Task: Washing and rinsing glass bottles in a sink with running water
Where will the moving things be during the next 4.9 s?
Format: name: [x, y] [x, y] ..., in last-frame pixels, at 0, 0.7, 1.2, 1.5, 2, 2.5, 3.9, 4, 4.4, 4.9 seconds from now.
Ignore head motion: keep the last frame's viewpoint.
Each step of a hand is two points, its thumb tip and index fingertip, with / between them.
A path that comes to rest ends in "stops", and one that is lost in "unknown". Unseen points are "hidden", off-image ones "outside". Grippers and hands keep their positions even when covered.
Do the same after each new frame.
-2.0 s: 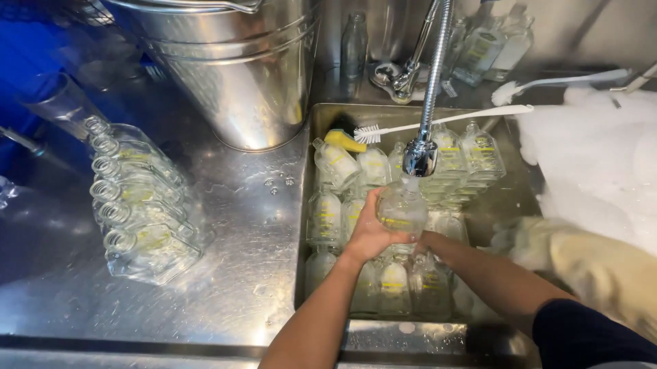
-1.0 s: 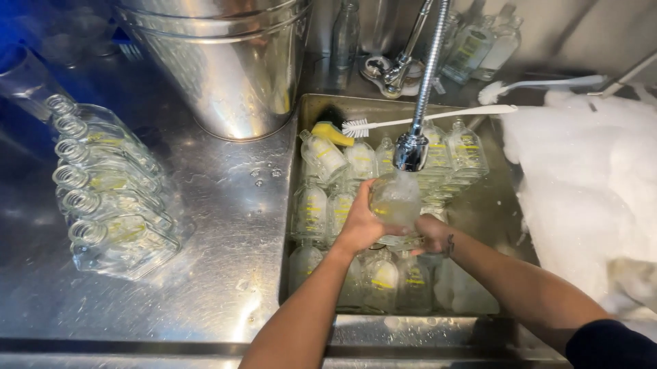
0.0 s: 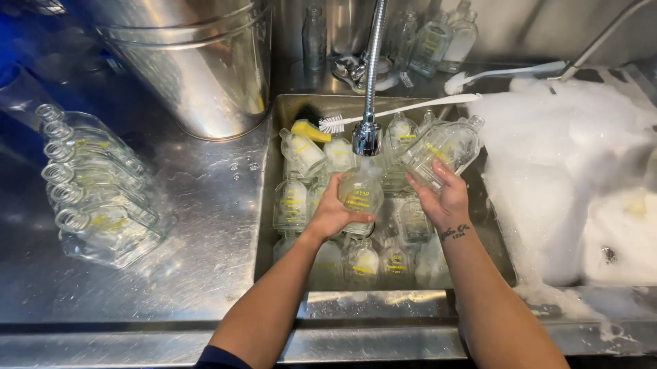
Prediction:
pair of clear glass bottles with yellow print: [360, 193] [367, 200] [348, 207] [322, 171] [329, 162] [318, 172] [289, 173] [288, 171] [282, 173] [295, 181]
pair of clear glass bottles with yellow print: [441, 151] [485, 72] [440, 139] [391, 196] [373, 207] [364, 193] [310, 86] [321, 101] [367, 152] [400, 182]
left hand: [379, 219]/[354, 178] [372, 199]/[384, 159] [332, 230]/[341, 177] [292, 186]/[317, 144] [309, 162]/[333, 135] [297, 198]/[314, 144] [309, 202]/[266, 158] [310, 203]/[266, 156] [313, 198]/[260, 155] [322, 205]/[273, 161]
right hand: [436, 162]/[436, 159] [504, 76]/[469, 63] [444, 141]/[430, 140] [395, 221]/[401, 171] [376, 238]/[374, 182] [369, 207]/[376, 174] [319, 97]/[302, 76] [332, 111]/[318, 100] [373, 154]/[371, 157] [388, 184]/[405, 150]

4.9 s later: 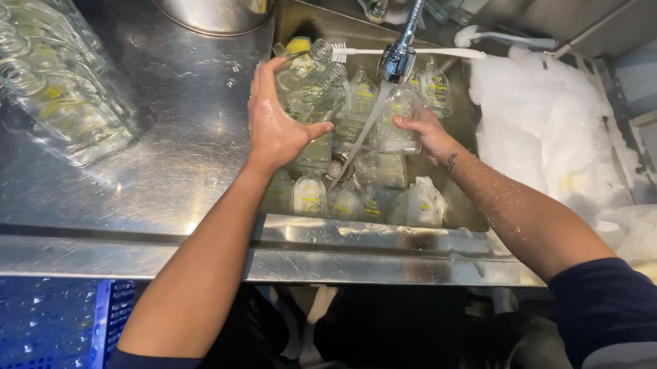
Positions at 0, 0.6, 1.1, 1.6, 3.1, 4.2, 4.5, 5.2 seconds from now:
pair of clear glass bottles with yellow print: [309, 90] [302, 90] [301, 91] [305, 94] [358, 56] [364, 27] [365, 17] [369, 7]
pair of clear glass bottles with yellow print: [399, 120] [377, 118] [366, 133] [367, 136] [358, 126] stops
left hand: [334, 124]/[288, 60] [324, 126]/[287, 60] [315, 133]/[284, 62] [318, 134]/[289, 64] [338, 37]/[372, 16] [354, 38]/[387, 19] [361, 37]/[393, 17] [374, 51]/[418, 17]
right hand: [392, 119]/[408, 89] [369, 110]/[406, 110] [359, 156]/[380, 108] [359, 157]/[378, 105] [349, 158]/[369, 109] [354, 158]/[370, 114] [355, 158]/[373, 111] [350, 160]/[369, 113]

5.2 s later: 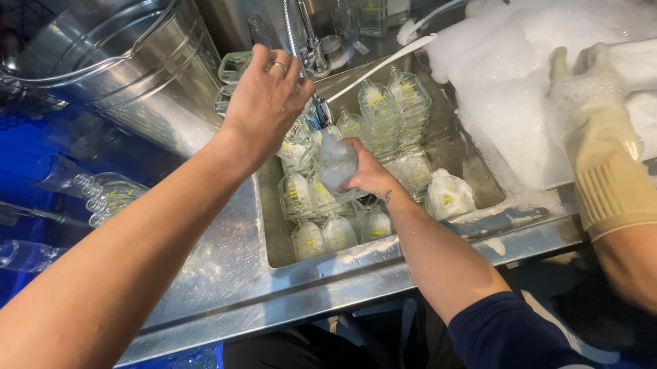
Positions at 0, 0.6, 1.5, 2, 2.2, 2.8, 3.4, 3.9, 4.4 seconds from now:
pair of clear glass bottles with yellow print: [257, 100] [244, 123] [258, 154] [262, 154] [264, 154] [267, 155] [267, 155] [262, 154] [259, 154]
left hand: [280, 120]/[296, 81] [268, 165]/[225, 109] [292, 165]/[236, 147] [294, 166]/[240, 147] [295, 166]/[241, 147] [295, 166]/[243, 147] [296, 168]/[244, 146] [294, 166]/[240, 147] [292, 165]/[235, 147]
right hand: [338, 192]/[340, 146] [338, 188]/[339, 143] [336, 187]/[344, 144] [335, 181]/[350, 140] [335, 181]/[350, 142] [333, 179]/[349, 140] [332, 177]/[349, 138] [331, 187]/[340, 146] [318, 157]/[350, 133]

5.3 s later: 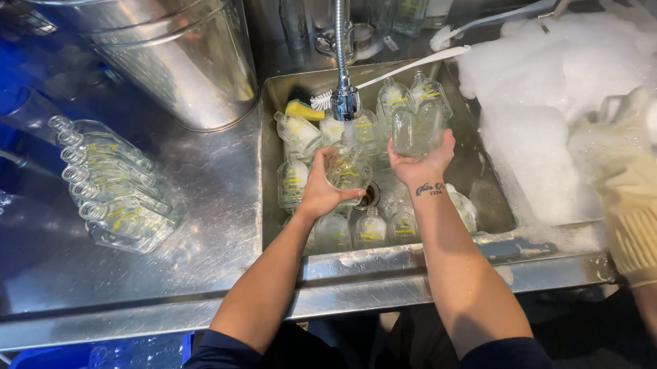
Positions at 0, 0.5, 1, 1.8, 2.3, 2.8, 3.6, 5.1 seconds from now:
pair of clear glass bottles with yellow print: [418, 128] [427, 125] [425, 124] [424, 27] [434, 16] [422, 16] [430, 14] [394, 169]
right hand: [450, 133]/[417, 142] [455, 132]/[425, 135] [454, 131]/[422, 137] [452, 31]/[411, 57] [465, 18]/[415, 43] [452, 12]/[396, 43] [461, 4]/[421, 42] [398, 187]/[397, 150]

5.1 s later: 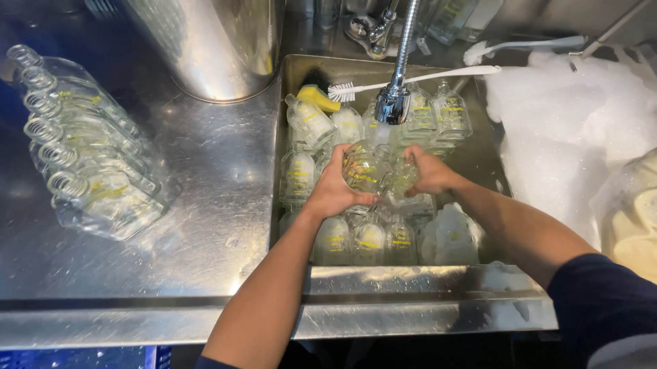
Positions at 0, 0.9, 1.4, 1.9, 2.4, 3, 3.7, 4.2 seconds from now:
pair of clear glass bottles with yellow print: [400, 176] [395, 190] [401, 181] [411, 194] [411, 194] [411, 194] [411, 194] hidden
left hand: [384, 203]/[361, 152] [383, 209]/[364, 157] [383, 206]/[364, 154] [379, 202]/[351, 153] [379, 204]/[352, 154] [386, 203]/[358, 155] [386, 202]/[355, 157] [371, 195]/[334, 157]
right hand: [403, 196]/[406, 157] [396, 201]/[404, 194] [417, 196]/[419, 176] [393, 265]/[389, 230] [470, 268]/[473, 248] [501, 265]/[499, 262] [462, 195]/[465, 187] [353, 116]/[354, 137]

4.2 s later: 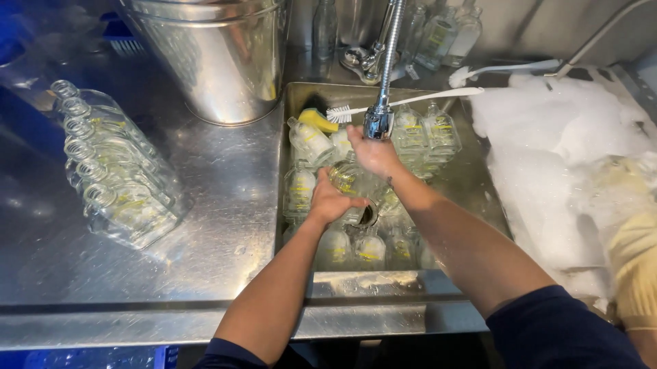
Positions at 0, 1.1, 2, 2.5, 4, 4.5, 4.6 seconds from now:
pair of clear glass bottles with yellow print: [351, 180] [360, 180] [360, 173] [354, 172] [365, 176] [327, 155] [331, 149]
pair of clear glass bottles with yellow print: hidden [393, 189] [411, 174] [407, 162] [439, 164] [377, 192] [372, 186]
left hand: [368, 203]/[333, 170] [378, 206]/[351, 166] [377, 201]/[345, 162] [373, 197]/[339, 161] [365, 190]/[369, 156] [306, 160]/[332, 141] [312, 149]/[337, 130]
right hand: [349, 132]/[350, 151] [394, 215]/[400, 179] [407, 173]/[429, 168] [404, 155]/[416, 165] [419, 152]/[450, 153] [370, 220]/[368, 169] [365, 219]/[366, 168]

